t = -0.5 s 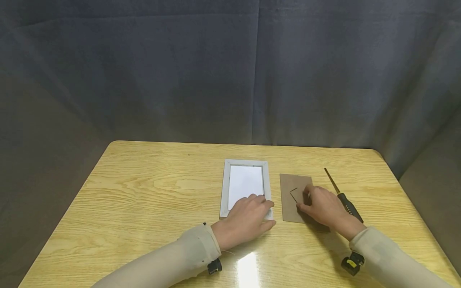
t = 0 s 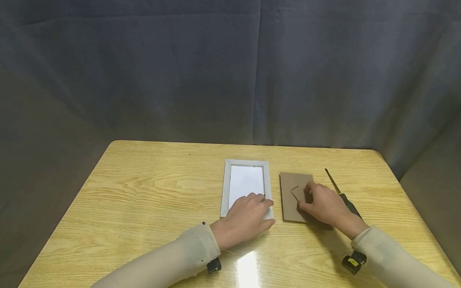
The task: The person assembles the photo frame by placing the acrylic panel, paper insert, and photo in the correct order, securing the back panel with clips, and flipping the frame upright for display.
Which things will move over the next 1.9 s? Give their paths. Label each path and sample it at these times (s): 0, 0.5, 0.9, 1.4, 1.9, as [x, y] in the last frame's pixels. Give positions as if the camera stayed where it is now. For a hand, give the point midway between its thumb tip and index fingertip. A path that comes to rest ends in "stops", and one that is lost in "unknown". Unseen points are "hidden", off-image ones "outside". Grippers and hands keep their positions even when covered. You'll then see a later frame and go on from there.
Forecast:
brown backing panel with stand: [298, 197] [297, 194] [295, 193] [293, 193] [290, 192]
left hand: [271, 207] [263, 200] [246, 191] [232, 193] [232, 195]
right hand: [300, 195] [299, 192] [298, 191] [296, 191] [293, 189]

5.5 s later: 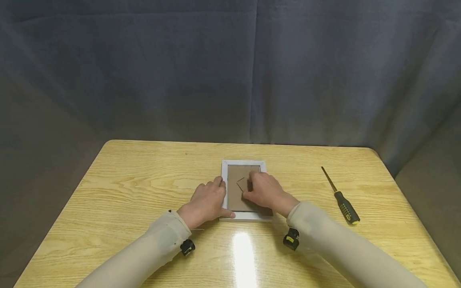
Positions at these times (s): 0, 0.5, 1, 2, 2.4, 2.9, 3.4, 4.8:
right hand: [248, 188] [247, 188] [248, 188] [247, 187] [246, 188] [245, 186] [247, 183] [329, 185]

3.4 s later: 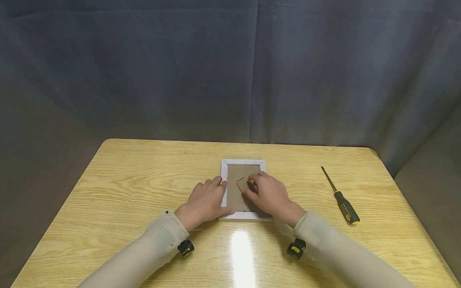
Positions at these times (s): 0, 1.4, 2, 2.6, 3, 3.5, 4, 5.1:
black and yellow screwdriver: [338, 194] [338, 194] [338, 194] [335, 186] [324, 181] [295, 190] [276, 185] [271, 183]
right hand: [247, 183] [329, 185] [335, 199] [331, 187] [315, 175] [288, 184] [271, 179] [266, 178]

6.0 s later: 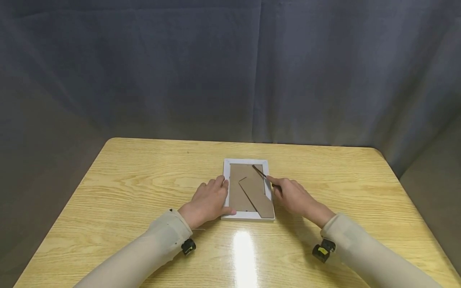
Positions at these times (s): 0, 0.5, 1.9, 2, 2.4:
black and yellow screwdriver: [274, 184] [271, 183] [254, 192] stops
right hand: [269, 180] [266, 179] [253, 190] stops

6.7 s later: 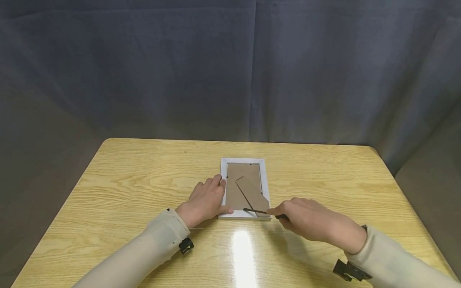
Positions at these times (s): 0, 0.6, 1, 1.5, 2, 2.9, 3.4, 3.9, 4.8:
black and yellow screwdriver: [276, 214] [276, 214] [276, 214] [279, 203] [296, 180] [320, 179] [321, 183] [322, 183] [322, 188]
right hand: [273, 211] [272, 210] [272, 210] [274, 199] [289, 177] [313, 174] [314, 179] [316, 179] [316, 183]

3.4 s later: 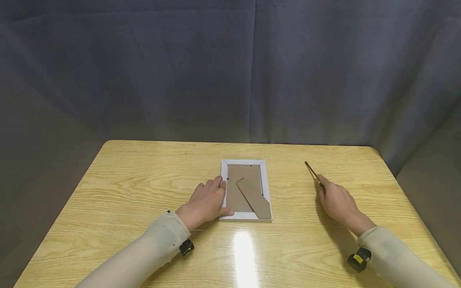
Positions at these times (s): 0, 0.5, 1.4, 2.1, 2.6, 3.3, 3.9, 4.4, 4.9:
brown backing panel with stand: [244, 188] [244, 188] [244, 188] [244, 188] [244, 188] [244, 188] [246, 180] [244, 171] [241, 164]
white photo frame: [244, 188] [244, 188] [244, 188] [244, 188] [244, 188] [244, 188] [245, 181] [243, 171] [240, 163]
left hand: [230, 194] [230, 194] [231, 194] [228, 185] [226, 184] [228, 190] [230, 177] [227, 167] [224, 162]
right hand: [314, 180] [317, 180] [316, 184] [311, 174] [277, 178] [261, 190] [261, 182] [259, 176] [257, 166]

